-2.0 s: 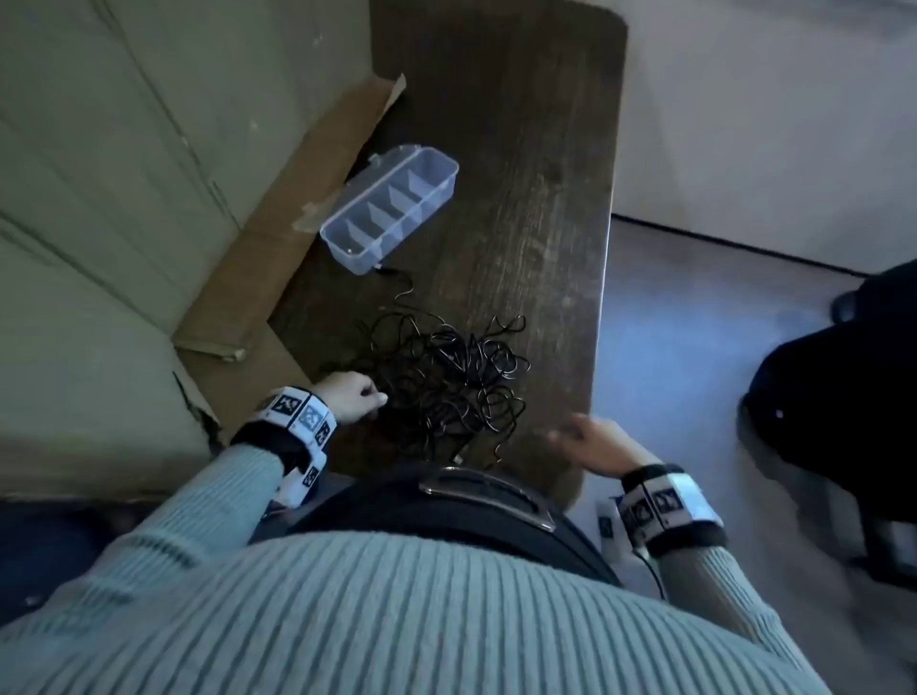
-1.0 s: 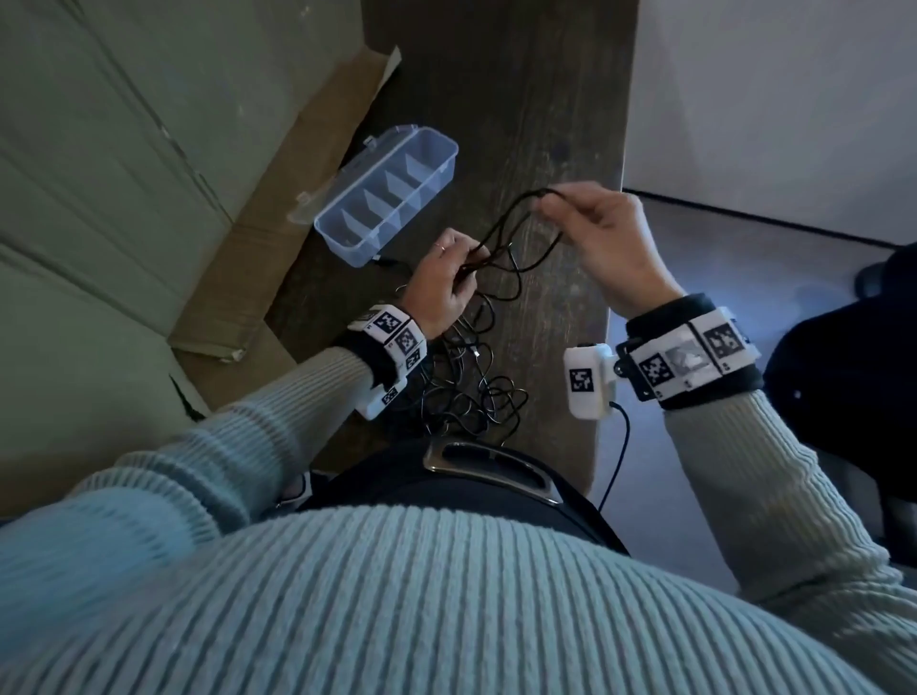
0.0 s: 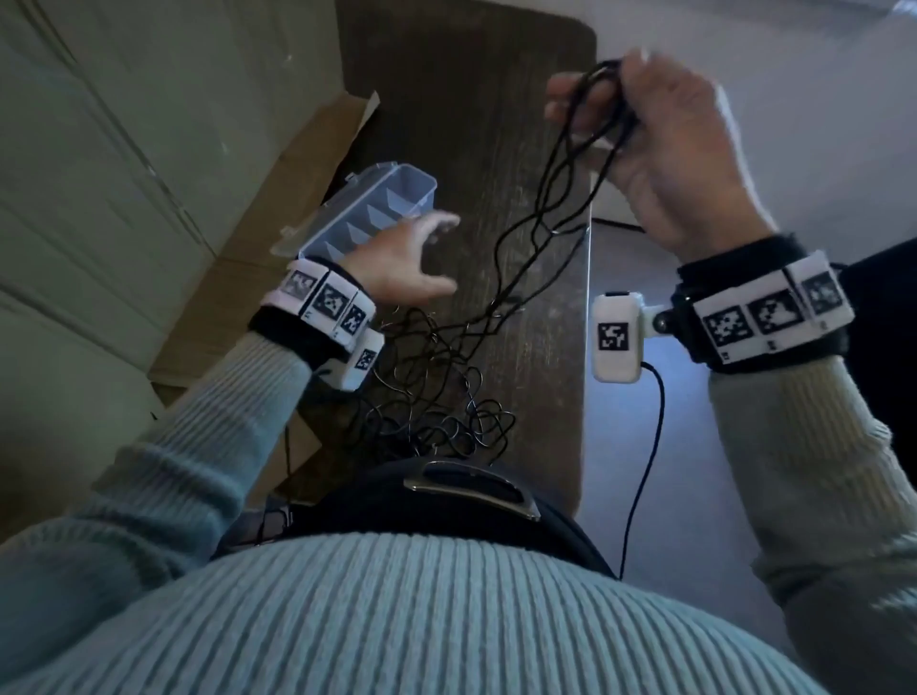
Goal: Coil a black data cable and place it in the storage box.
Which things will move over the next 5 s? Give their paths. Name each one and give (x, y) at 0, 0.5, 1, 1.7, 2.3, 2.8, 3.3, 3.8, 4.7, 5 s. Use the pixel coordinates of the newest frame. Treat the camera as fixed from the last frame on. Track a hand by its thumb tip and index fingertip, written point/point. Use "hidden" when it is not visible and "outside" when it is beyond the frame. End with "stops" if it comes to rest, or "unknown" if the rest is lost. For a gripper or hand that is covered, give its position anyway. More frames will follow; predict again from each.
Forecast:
thin black data cable: (562, 186) (642, 120) (669, 111) (502, 328) (507, 233) (667, 11) outside (534, 230) (525, 115) (524, 109)
left hand: (458, 287)/(458, 220) (438, 229)/(450, 242) (488, 289)/(444, 201) (458, 269)/(466, 284) (432, 275)/(435, 285) (367, 346)/(397, 308) (438, 304)/(441, 322) (451, 140)/(458, 172) (449, 286)/(424, 317) (388, 331)/(382, 356)
right hand: (623, 69)/(593, 100) outside outside (493, 202)/(534, 254) (534, 159)/(521, 194) outside outside (503, 161)/(509, 96) outside/(528, 27) outside/(557, 34)

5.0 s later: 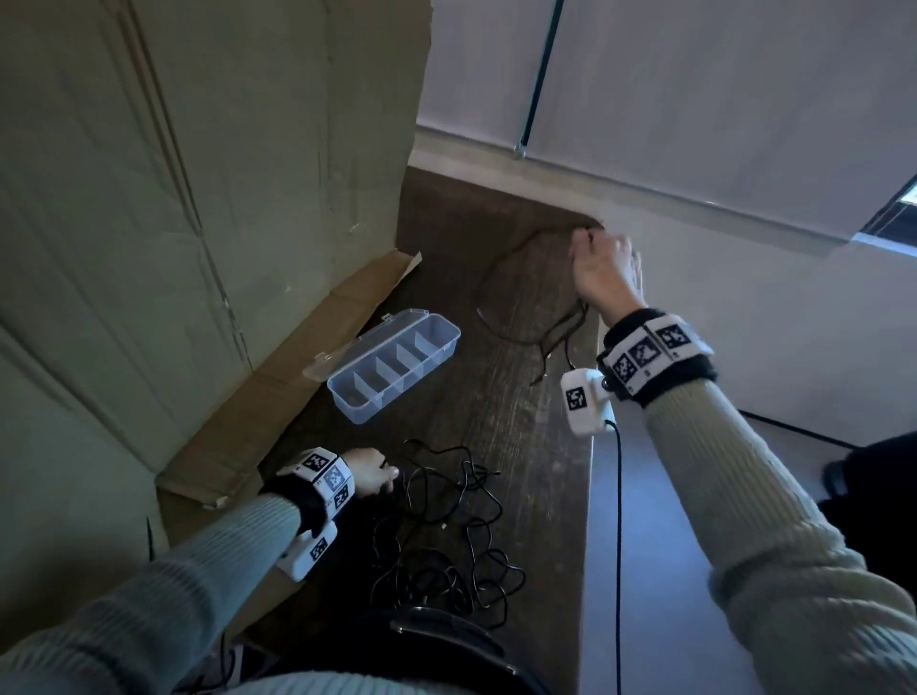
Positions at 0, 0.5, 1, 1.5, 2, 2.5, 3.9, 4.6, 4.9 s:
thin black data cable: (542, 301) (566, 296) (512, 375) (512, 365) (495, 370) stops
thick black data cable: hidden hidden hidden hidden (441, 408) (510, 368) (510, 332) (562, 342) (483, 412)
left hand: (397, 468)/(386, 491) (380, 468)/(374, 491) (385, 477)/(379, 499) (391, 469)/(387, 482) (404, 370)/(419, 381) (479, 509)/(489, 501) (503, 399)/(476, 346) (431, 409)/(416, 437) (487, 371)/(489, 394)
right hand: (580, 227)/(571, 251) (594, 316)/(585, 310) (532, 404)/(533, 410) (524, 413)/(534, 420) (427, 489)/(436, 452) (546, 292)/(516, 340) (542, 309)/(525, 373) (577, 285)/(584, 301) (462, 412)/(475, 389)

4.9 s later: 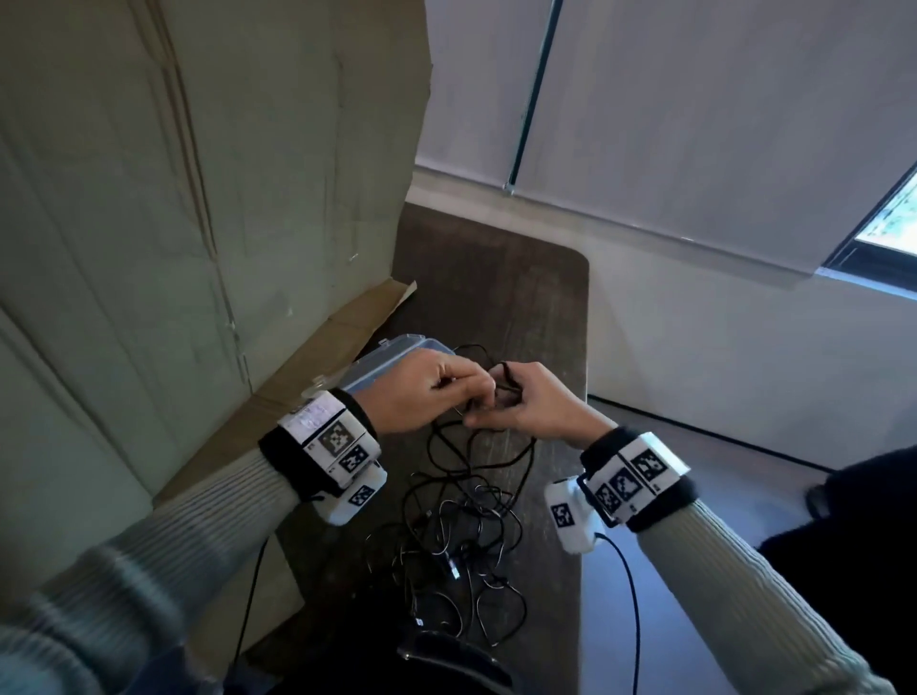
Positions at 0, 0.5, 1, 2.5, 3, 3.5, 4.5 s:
thick black data cable: (487, 423) (545, 369) (632, 365) (616, 331) (545, 415) (502, 465) (494, 441)
left hand: (492, 383)/(494, 404) (456, 448)/(454, 465) (427, 475)/(414, 499) unknown
right hand: (466, 423)/(478, 402) (596, 312)/(619, 334) (670, 288)/(652, 300) (675, 298)/(664, 301) unknown

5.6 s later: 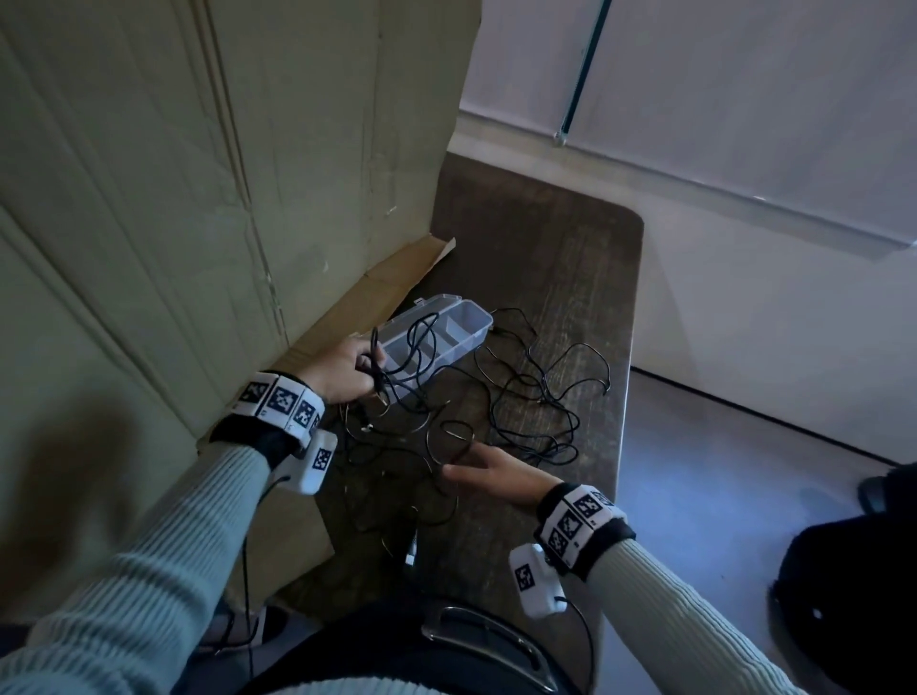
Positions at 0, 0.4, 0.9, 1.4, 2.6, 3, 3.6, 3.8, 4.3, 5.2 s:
black data cable with silver plug: (430, 459) (443, 442) (489, 441) (593, 399) (528, 429) (593, 385) (546, 458) (537, 453) (517, 494) (475, 541)
black USB cable: (394, 373) (344, 367) (385, 404) (399, 400) hidden hidden hidden hidden hidden (382, 403)
thin black data cable: (380, 394) (316, 345) (315, 433) (315, 433) (315, 433) (315, 433) (315, 433) (315, 433) (315, 433) (334, 405)
left hand: (365, 387)/(379, 375) (320, 370)/(310, 356) (354, 451)/(342, 354) (386, 416)/(397, 425) (519, 351)/(528, 362) (542, 446)/(542, 456) (533, 411)/(545, 417) (534, 395)/(543, 402) (462, 485)/(467, 456) (364, 401)/(373, 383)
right hand: (444, 468)/(441, 456) (487, 373)/(476, 395) (490, 386)/(473, 385) (706, 298)/(686, 285) (544, 360)/(538, 384) (660, 300)/(636, 316) (502, 489)/(525, 423) (510, 461)/(516, 436) (516, 533)/(535, 546) (496, 492)/(499, 470)

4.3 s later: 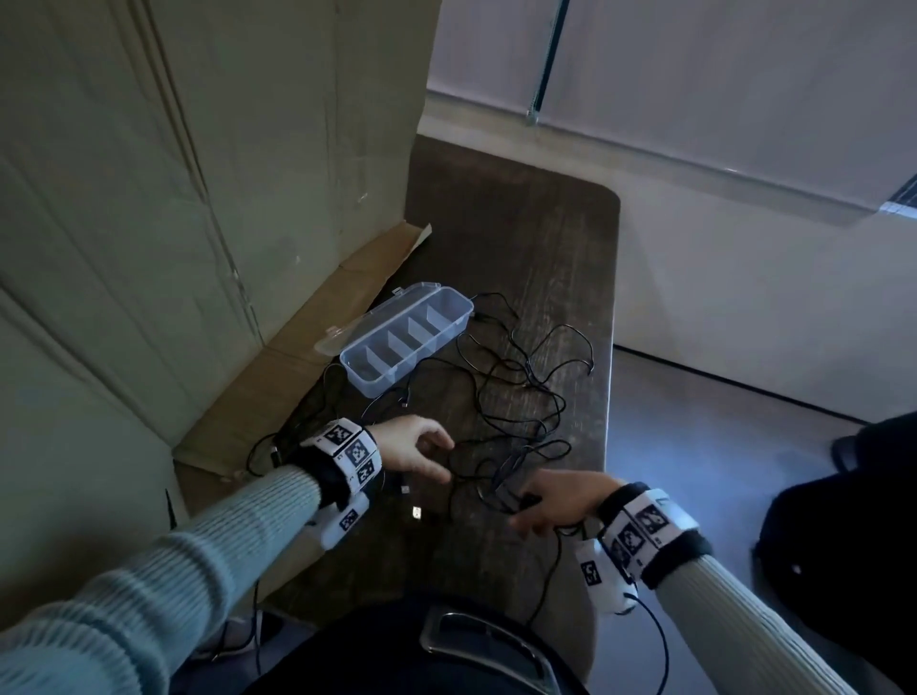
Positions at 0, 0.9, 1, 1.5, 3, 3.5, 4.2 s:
black data cable with silver plug: (504, 487) (470, 545) stops
black USB cable: hidden (364, 398) (359, 373) (379, 361) (420, 346) (443, 352) (521, 359)
thin black data cable: (289, 433) (313, 403) (328, 410) (316, 418) (356, 428) (285, 423) (352, 437)
left hand: (451, 476)/(454, 446) (345, 397)/(353, 378) (337, 364)/(348, 346) (381, 343)/(392, 330) (340, 309)/(354, 302) (418, 342)/(409, 310) (386, 344)/(384, 366)
right hand: (507, 520)/(527, 532) (485, 480)/(487, 457) (488, 463)/(488, 444) (398, 414)/(427, 323) (541, 317)/(520, 285) (491, 320)/(457, 289) (649, 308)/(671, 264)

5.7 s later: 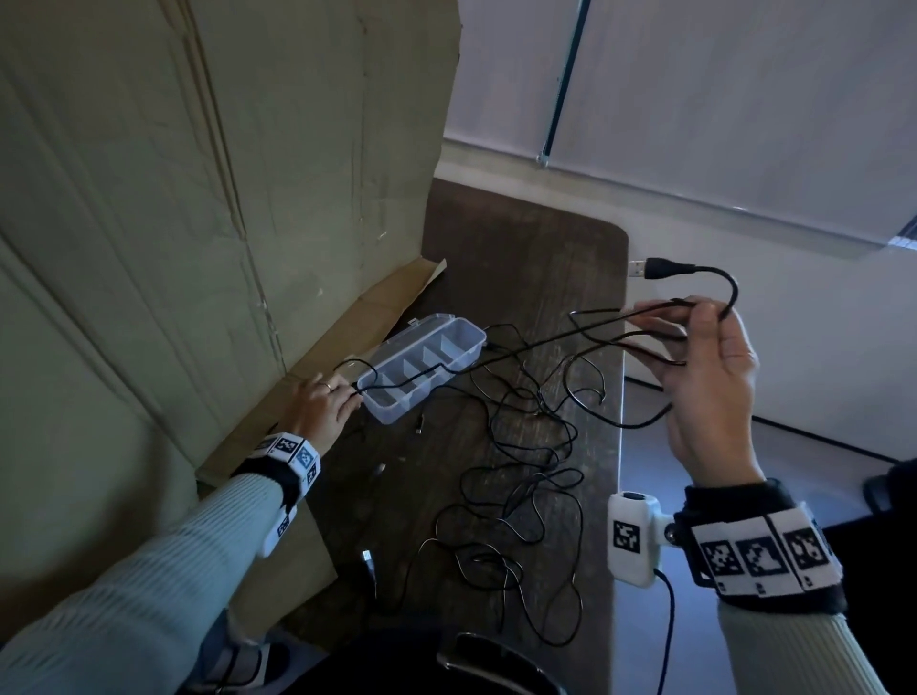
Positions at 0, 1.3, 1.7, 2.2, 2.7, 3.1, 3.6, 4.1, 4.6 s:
black data cable with silver plug: (494, 552) (494, 552) (494, 552) (494, 552) (494, 552) (494, 552) (481, 568) (479, 599) (472, 663)
black USB cable: (616, 344) (605, 323) (635, 284) (459, 396) (406, 437) stops
thin black data cable: (344, 401) (261, 438) stops
left hand: (360, 391)/(350, 406) (424, 391)/(386, 349) (517, 487)/(519, 494) (409, 349)/(421, 356) (361, 441)/(356, 434) (409, 488)/(416, 483) (423, 574)/(423, 567) (456, 499)/(462, 512) (410, 433)/(394, 465)
right hand: (702, 299)/(671, 306) (656, 277)/(627, 278) (722, 248)/(688, 233) (499, 391)/(485, 397) (407, 459)/(404, 469) (511, 494)/(527, 520) (505, 588)/(511, 607) (479, 518)/(472, 502) (592, 472)/(581, 466)

